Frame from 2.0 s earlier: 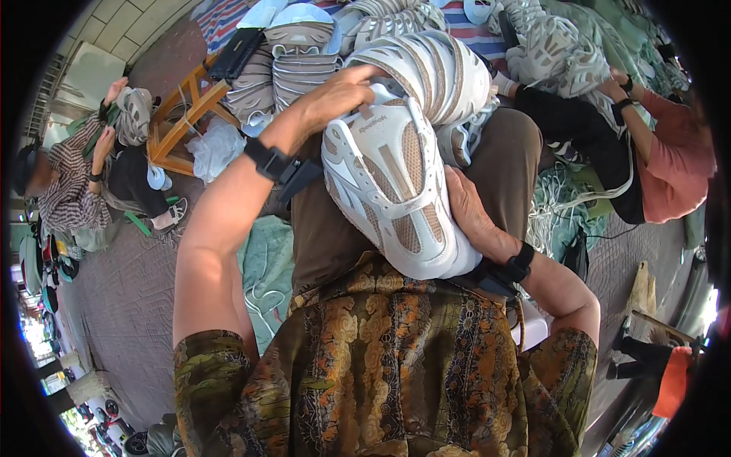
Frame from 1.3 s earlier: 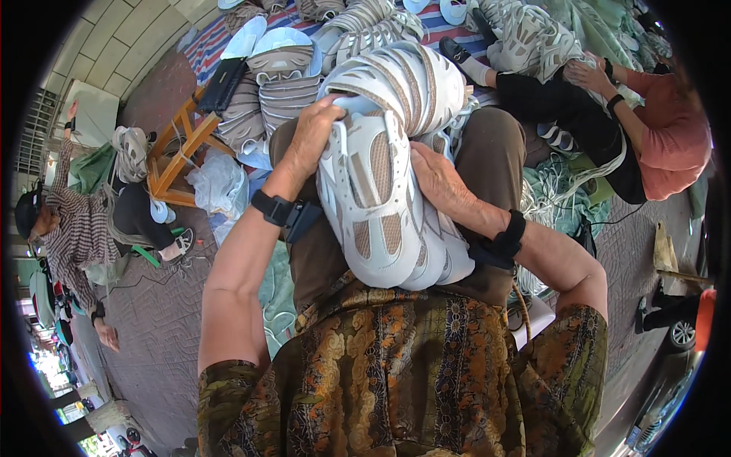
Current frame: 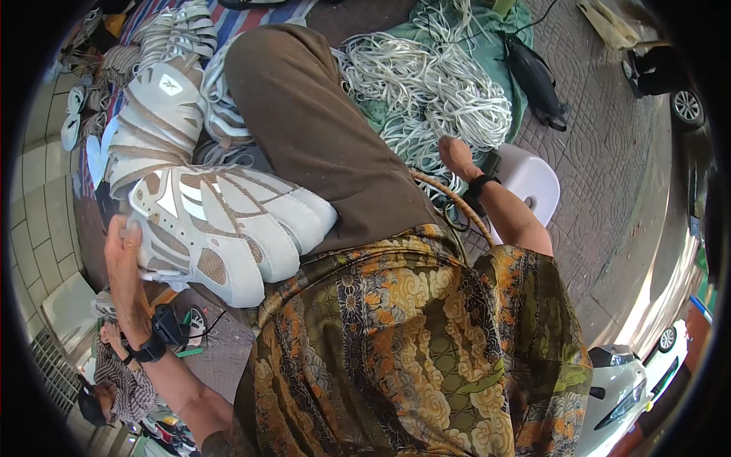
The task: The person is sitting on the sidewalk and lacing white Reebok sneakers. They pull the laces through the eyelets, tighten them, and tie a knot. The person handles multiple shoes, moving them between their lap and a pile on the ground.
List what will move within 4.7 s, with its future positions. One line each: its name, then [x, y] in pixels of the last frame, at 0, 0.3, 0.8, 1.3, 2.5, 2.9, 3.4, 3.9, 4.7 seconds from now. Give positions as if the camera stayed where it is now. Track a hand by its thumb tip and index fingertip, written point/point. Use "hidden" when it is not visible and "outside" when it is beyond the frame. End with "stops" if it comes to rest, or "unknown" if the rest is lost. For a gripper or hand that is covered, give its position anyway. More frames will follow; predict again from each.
nested stack of white Reebok sneaker uppers: [223, 228] [222, 228] [218, 230] [219, 228] [212, 217] stops
flat white shoelace: hidden hidden hidden [456, 117] [465, 80] [688, 249] [218, 343] [204, 298] [283, 296]
left hand: [133, 224]/[137, 228] [129, 248]/[130, 233] [125, 248]/[126, 236] [125, 251]/[123, 236] [128, 297]/[116, 282] [141, 363]/[91, 314] [168, 367]/[175, 340] [155, 392]/[150, 383] [219, 371]/[215, 366]
right hand: [441, 144]/[442, 147] [442, 135]/[441, 132] [458, 121]/[456, 117] [450, 123]/[453, 118] [495, 84]/[490, 88] unknown

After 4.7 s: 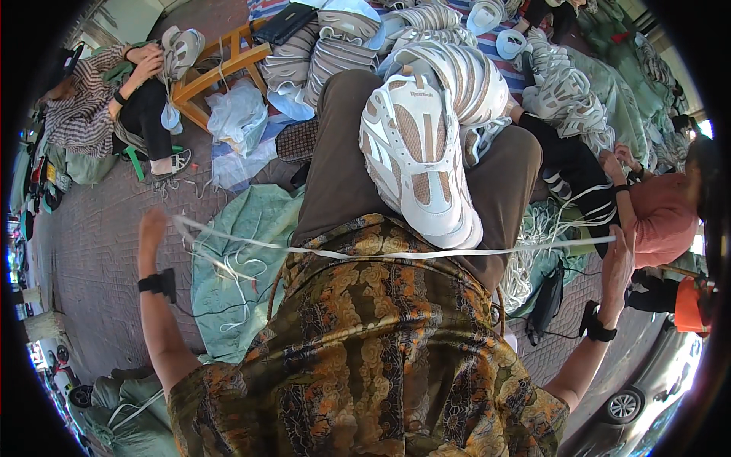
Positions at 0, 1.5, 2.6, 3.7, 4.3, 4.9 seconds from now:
flat white shoelace: [388, 255] [390, 253] [401, 257] [399, 259] [398, 259] [424, 164]
left hand: [164, 213]/[164, 205] [416, 79]/[416, 65] [410, 179]/[411, 164] [415, 178]/[410, 159] [422, 172]/[417, 159] [232, 186]/[228, 185]
right hand: [618, 243]/[617, 228] [431, 145]/[408, 128] [450, 173]/[450, 166] [443, 177]/[430, 163] [443, 170]/[444, 162] [654, 215]/[628, 215]

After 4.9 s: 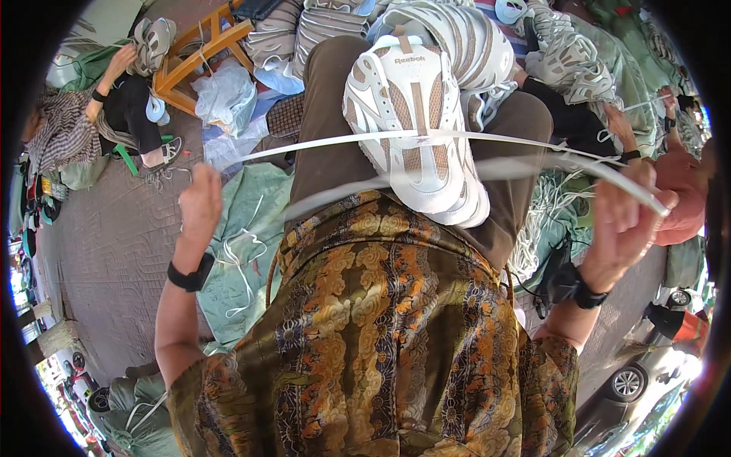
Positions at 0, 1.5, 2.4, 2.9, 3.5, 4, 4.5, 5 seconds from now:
flat white shoelace: [417, 135] [436, 134] [439, 131] [429, 128] [421, 129] [421, 136] stops
left hand: [213, 176]/[209, 176] [210, 177]/[215, 162] [160, 265]/[160, 262] [148, 304]/[153, 305] [152, 307]/[151, 306] [328, 144]/[333, 136] [380, 137]/[382, 131] [381, 147]/[388, 139]
right hand: [671, 196]/[643, 193] [593, 168]/[588, 153] [635, 271]/[634, 265] [631, 320]/[634, 313] [621, 220]/[622, 209] [463, 139]/[465, 137] [463, 149]/[466, 140] [471, 143]/[461, 135]

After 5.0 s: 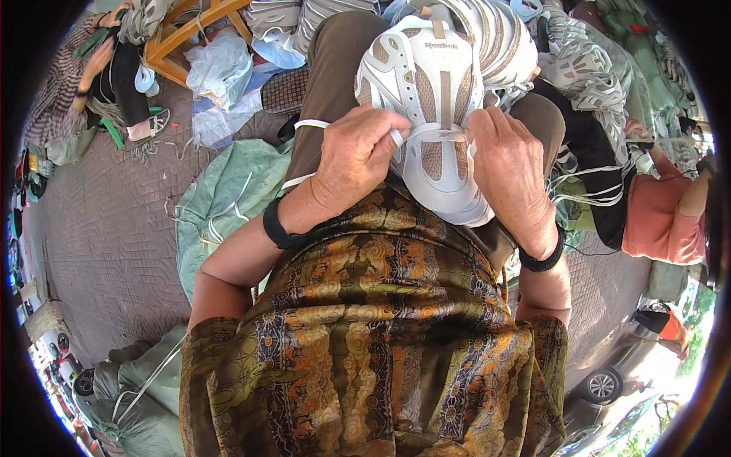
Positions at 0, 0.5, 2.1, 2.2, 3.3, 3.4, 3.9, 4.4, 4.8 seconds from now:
flat white shoelace: [436, 128] [441, 127] [386, 98] [385, 98] [457, 152] [452, 150] [449, 137] [441, 124] [441, 127]
left hand: [394, 133]/[404, 125] [405, 133]/[414, 124] [313, 66]/[306, 62] [311, 66]/[305, 62] [321, 81]/[320, 75] [325, 91]/[333, 83] [391, 129]/[381, 130] [397, 132]/[394, 132] [388, 112]/[410, 96]
right hand: [489, 140]/[481, 131] [491, 142]/[480, 129] [518, 310]/[516, 304] [513, 308]/[510, 302] [497, 240]/[498, 233] [487, 242]/[488, 234] [522, 239]/[524, 229] [482, 107]/[475, 96] [472, 116]/[469, 109]

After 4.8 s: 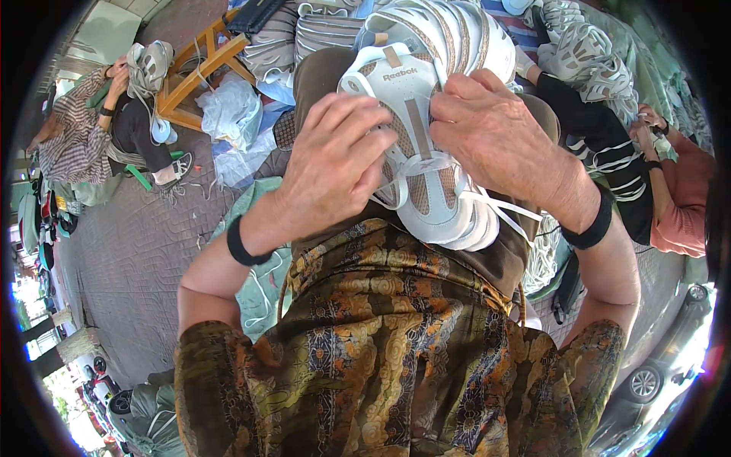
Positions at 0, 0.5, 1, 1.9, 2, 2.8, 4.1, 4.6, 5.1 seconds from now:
nested stack of white Reebok sneaker uppers: [420, 149] [425, 160] [428, 156] [433, 151] [433, 151] [442, 150] [426, 154] stops
flat white shoelace: [425, 163] [432, 170] [435, 169] [442, 164] [441, 163] [468, 165] [451, 163] [453, 160] [444, 164]
left hand: [371, 157]/[388, 139] [403, 178]/[402, 152] [400, 173]/[395, 159] [413, 162]/[401, 160] [413, 162]/[401, 161] [428, 168]/[424, 167] [405, 176]/[412, 159] [401, 174]/[408, 157] [412, 174]/[407, 162]
right hand: [458, 145]/[453, 139] [461, 155]/[450, 144] [462, 155]/[445, 142] [467, 159]/[468, 143] [467, 158]/[468, 142] [474, 146]/[476, 146] [441, 149]/[440, 143] [458, 158]/[452, 145] [465, 174]/[471, 152]

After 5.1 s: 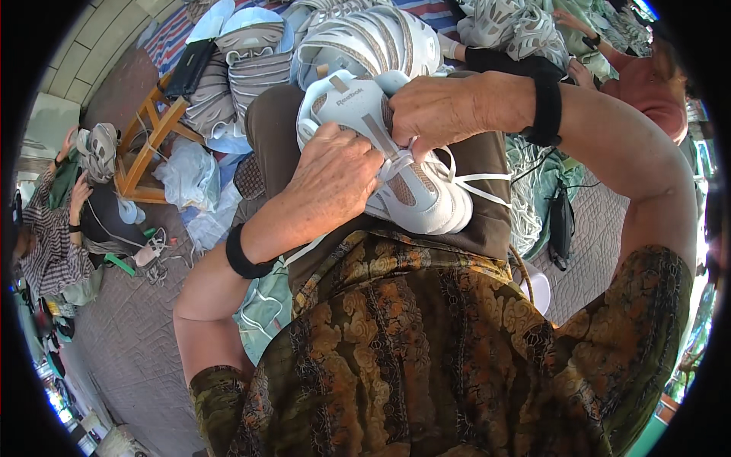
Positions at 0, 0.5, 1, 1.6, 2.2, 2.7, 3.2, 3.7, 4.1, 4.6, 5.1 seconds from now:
nested stack of white Reebok sneaker uppers: [386, 154] [387, 155] [391, 153] [387, 154] [374, 159] [369, 159] [345, 133] [334, 128] [320, 124] [343, 141] [366, 155]
flat white shoelace: [402, 160] [404, 158] [407, 162] [402, 162] [374, 177] [391, 157] [381, 135] [370, 132] [357, 127] [377, 143] [382, 149]
tangled off-white lace scrap: hidden hidden hidden hidden hidden [496, 356] [496, 356] [479, 356] [479, 357] [645, 285] [553, 226]
left hand: [376, 179]/[367, 169] [376, 180]/[379, 159] [377, 177]/[384, 152] [376, 174]/[380, 153] [348, 179]/[346, 176] [320, 176]/[314, 171] [298, 151]/[294, 140] [294, 158]/[284, 146] [281, 149]/[278, 129] [294, 164]/[288, 155] [322, 176]/[315, 163]
right hand: [424, 162]/[422, 141] [406, 136]/[406, 133] [407, 127]/[404, 125] [401, 137]/[396, 134] [378, 146]/[375, 153] [592, 268]/[589, 262] [478, 354]/[476, 352] [437, 338]/[444, 342] [435, 345]/[431, 347] [590, 282]/[593, 278] [533, 234]/[531, 219]

